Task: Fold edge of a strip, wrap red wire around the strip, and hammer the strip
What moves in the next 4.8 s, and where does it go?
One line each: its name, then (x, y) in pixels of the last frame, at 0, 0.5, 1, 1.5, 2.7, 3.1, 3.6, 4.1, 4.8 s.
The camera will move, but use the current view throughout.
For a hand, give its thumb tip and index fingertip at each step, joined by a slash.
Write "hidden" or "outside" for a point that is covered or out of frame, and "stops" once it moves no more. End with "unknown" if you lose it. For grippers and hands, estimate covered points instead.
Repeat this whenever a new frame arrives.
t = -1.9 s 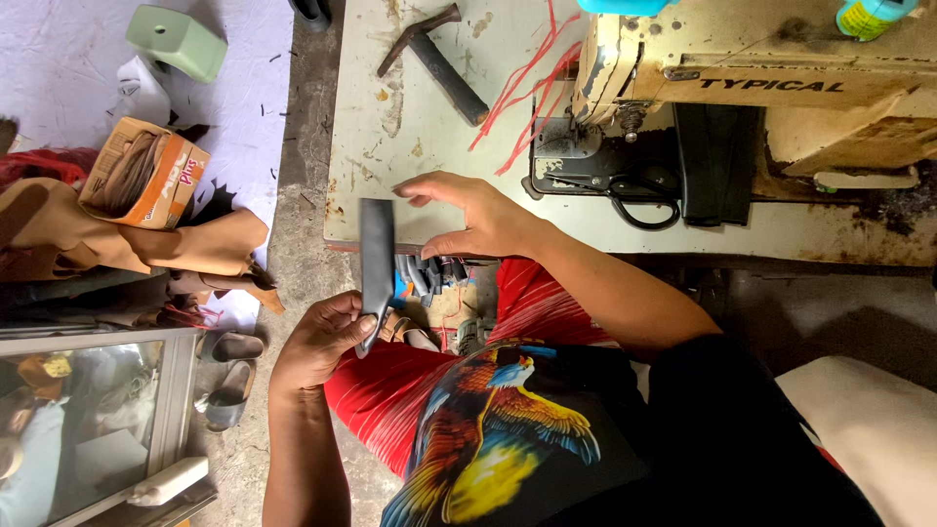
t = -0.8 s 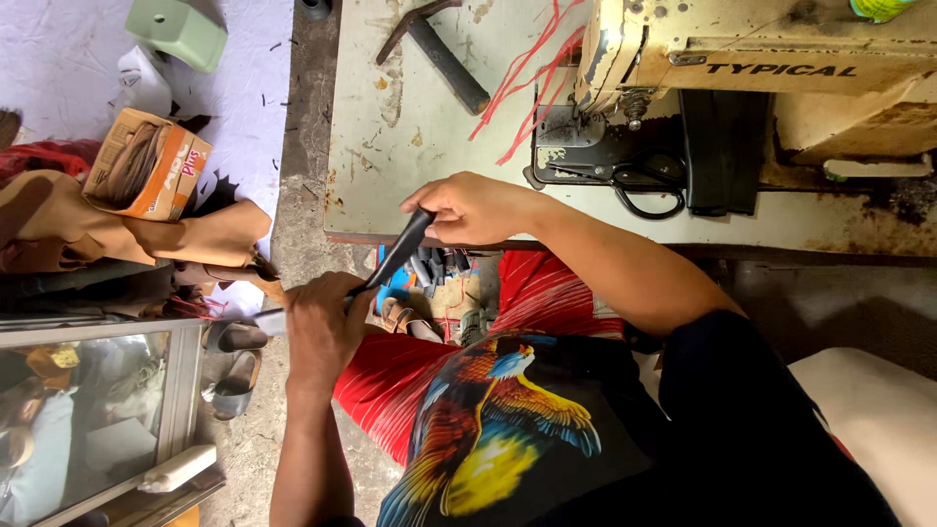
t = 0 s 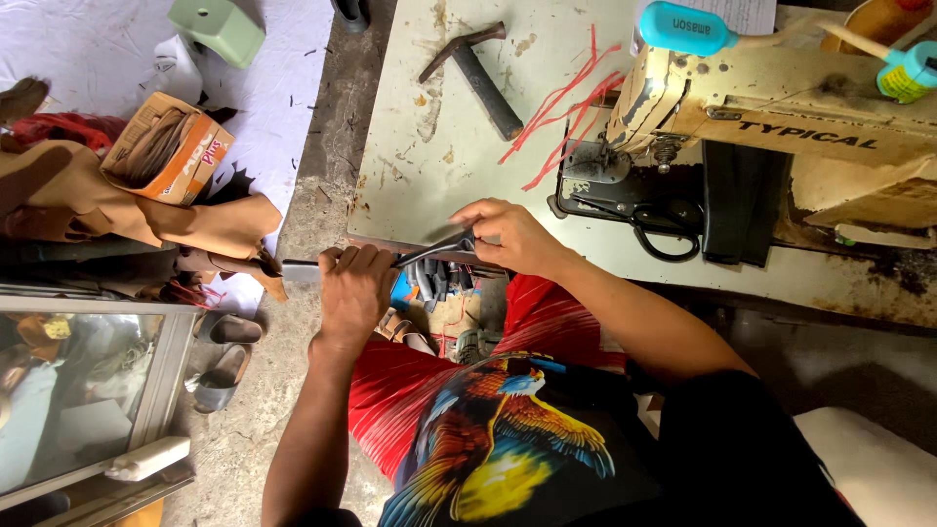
black leather strip: (392, 262) (384, 257) (389, 264) (403, 253) (402, 246) (377, 272) (374, 282) (387, 290) (403, 262)
left hand: (394, 267)/(387, 269) (381, 265)/(376, 271) (375, 266)/(378, 277) (404, 270)/(396, 265) (410, 257)/(415, 251) (378, 275)/(383, 265) (327, 276)/(308, 250) (363, 291)/(361, 291) (402, 250)/(398, 242)
right hand: (472, 247)/(474, 252) (479, 271)/(439, 244) (457, 260)/(447, 246) (462, 189)/(465, 182) (408, 261)/(417, 265) (415, 290)/(418, 283) (421, 297)/(426, 290) (438, 281)/(437, 276) (425, 242)/(422, 268)

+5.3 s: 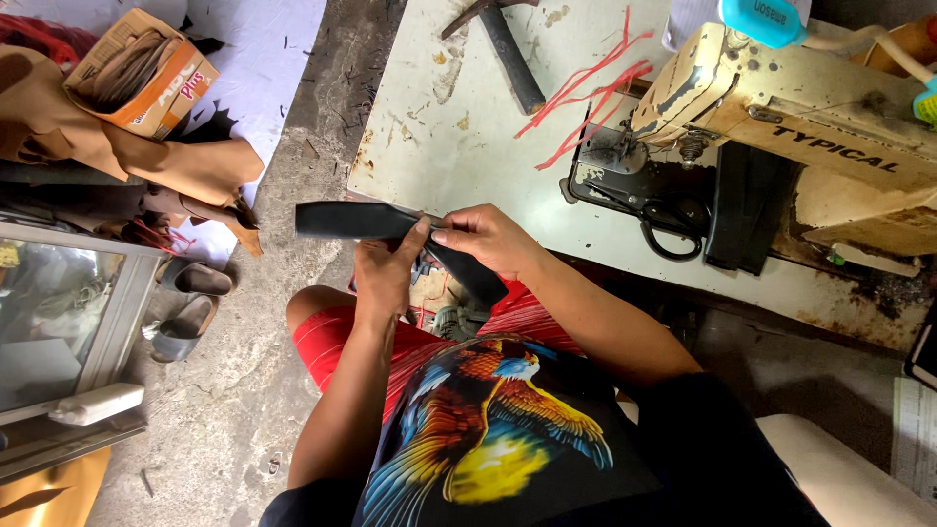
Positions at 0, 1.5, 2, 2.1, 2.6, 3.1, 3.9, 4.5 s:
black leather strip: (414, 230) (405, 229) (432, 244) (441, 256) (444, 229) (438, 228) (438, 170) (442, 174)
left hand: (434, 218)/(424, 211) (404, 220)/(402, 220) (444, 247)/(437, 229) (441, 253)/(443, 250) (434, 237)/(438, 235) (443, 226)/(444, 226) (426, 191)/(442, 176) (426, 211)/(445, 171)
right hand: (432, 238)/(429, 238) (430, 228)/(427, 236) (449, 230)/(453, 245) (452, 240)/(457, 251) (461, 223)/(451, 225) (454, 211)/(452, 216) (479, 170)/(463, 166) (485, 73)/(509, 46)

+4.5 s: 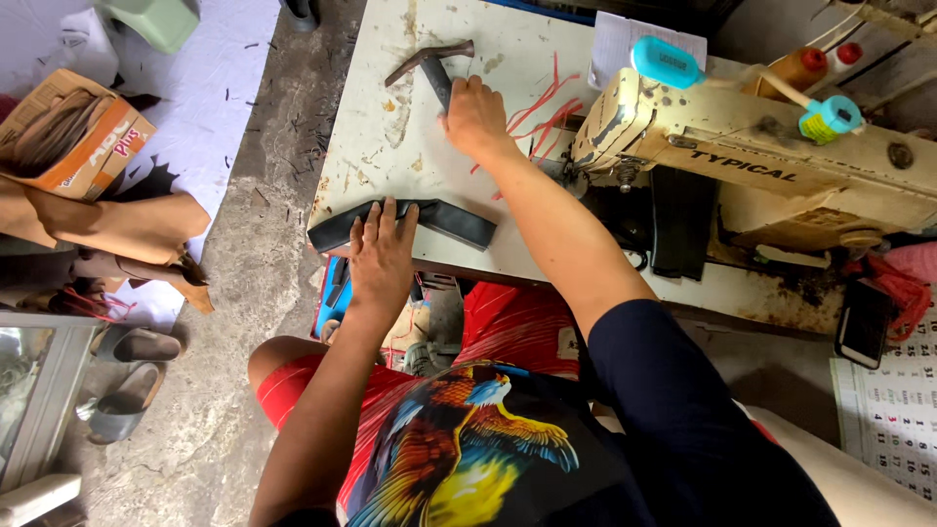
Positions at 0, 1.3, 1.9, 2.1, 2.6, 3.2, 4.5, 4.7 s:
black leather strip: (407, 212) (403, 212) (399, 211) (397, 215) (413, 210) (441, 305) (415, 294) (407, 286)
hammer with black handle: (442, 88) (458, 203) (450, 209) (440, 222) (424, 105) (431, 124) stops
left hand: (395, 248)/(410, 208) (389, 264)/(383, 195) (381, 252)/(347, 178) (374, 226)/(366, 173) (399, 222)/(389, 212) (441, 324)/(439, 312) (407, 284)/(411, 285) (410, 279)/(411, 280)
right hand: (439, 116)/(459, 91) (468, 231)/(479, 227) (456, 235)/(467, 225) (451, 250)/(463, 231) (441, 132)/(443, 108) (454, 289)/(462, 306) (454, 357)/(456, 365) (447, 337)/(440, 345)

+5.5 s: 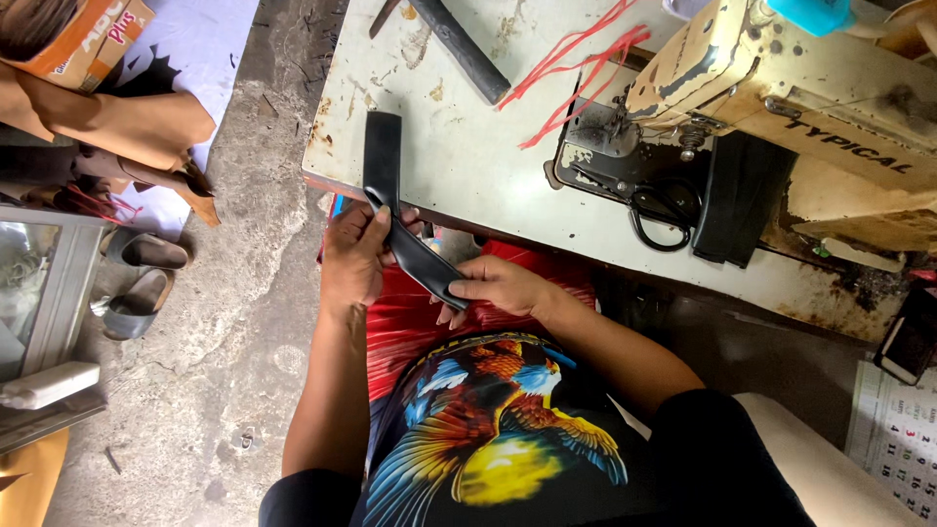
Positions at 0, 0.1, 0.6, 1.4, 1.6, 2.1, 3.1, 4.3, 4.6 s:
black leather strip: (392, 222) (391, 221) (395, 214) (383, 186) (405, 194) (405, 231) (380, 208) (353, 199) (349, 198)
left hand: (392, 206)/(398, 207) (392, 203)/(396, 205) (386, 200)/(387, 203) (385, 184)/(380, 191) (404, 194)/(411, 193) (410, 232)/(424, 220) (372, 208)/(375, 209) (357, 196)/(368, 194) (348, 194)/(358, 190)
right hand: (446, 290)/(438, 301) (454, 278)/(445, 297) (454, 277)/(441, 288) (423, 256)/(423, 214) (423, 216)/(423, 220) (429, 264)/(420, 278) (429, 245)/(422, 245) (445, 217)/(431, 221) (445, 223)/(433, 217)

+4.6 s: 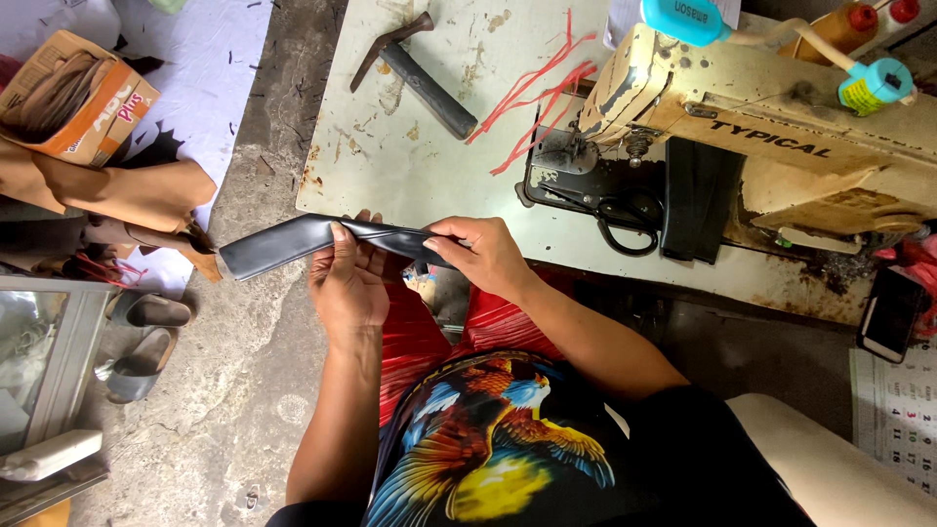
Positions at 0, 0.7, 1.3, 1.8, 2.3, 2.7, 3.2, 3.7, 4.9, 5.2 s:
black leather strip: (340, 230) (337, 227) (351, 228) (354, 228) (360, 230) (370, 232) (385, 234) (394, 258) (396, 259) (409, 247)
left hand: (339, 228)/(348, 224) (334, 224)/(343, 216) (357, 227)/(364, 222) (369, 225)/(375, 221) (379, 228)/(376, 219) (390, 232)/(385, 226) (396, 232)/(389, 226) (405, 272)/(411, 252) (388, 244)/(395, 255) (413, 255)/(414, 260)
right hand: (427, 244)/(417, 240) (429, 247)/(421, 246) (424, 230)/(415, 234) (422, 232)/(406, 228) (423, 233)/(415, 243) (409, 246)/(405, 255) (404, 241)/(399, 261) (411, 264)/(411, 289) (396, 306)/(399, 315) (412, 279)/(409, 287)

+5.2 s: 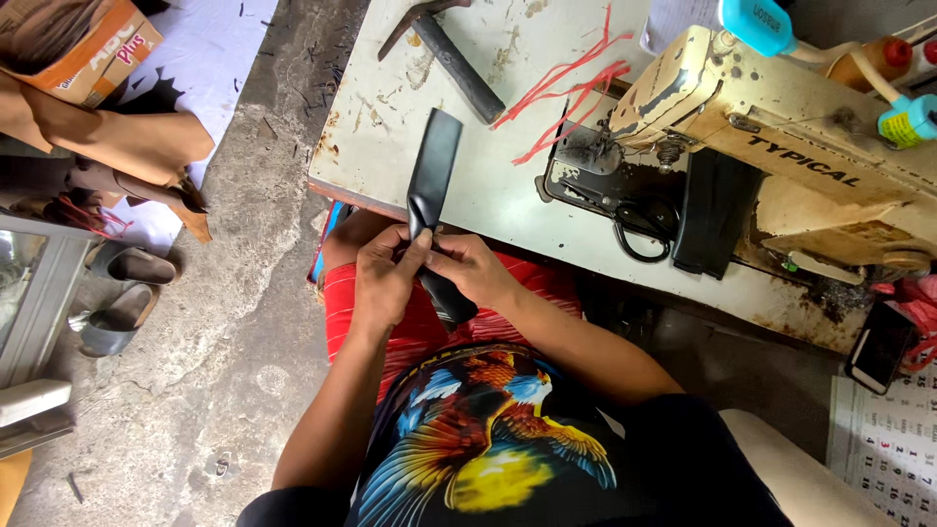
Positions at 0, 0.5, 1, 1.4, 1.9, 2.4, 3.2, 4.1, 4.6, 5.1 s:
black leather strip: (425, 222) (412, 262) (415, 255) (422, 254) (395, 266) (372, 247) (407, 194) (437, 199) (412, 208) (405, 207)
red wire piece: (577, 88) (577, 88) (577, 88) (577, 88) (575, 90) (543, 80) (417, 203) (425, 223) (410, 221) (389, 226)
left hand: (429, 232)/(429, 237) (415, 272)/(417, 271) (417, 268)/(428, 237) (421, 258)/(426, 247) (380, 283)/(382, 280) (350, 273)/(361, 270) (393, 218)/(403, 229) (439, 239)/(439, 224) (382, 218)/(398, 228) (375, 217)/(386, 241)
right hand: (423, 256)/(420, 264) (445, 245)/(431, 240) (437, 246)/(429, 248) (440, 241)/(440, 246) (530, 118)/(528, 101) (558, 72)/(554, 74) (447, 193)/(438, 198) (433, 221)/(449, 226) (444, 234)/(443, 243) (443, 236)/(441, 238)

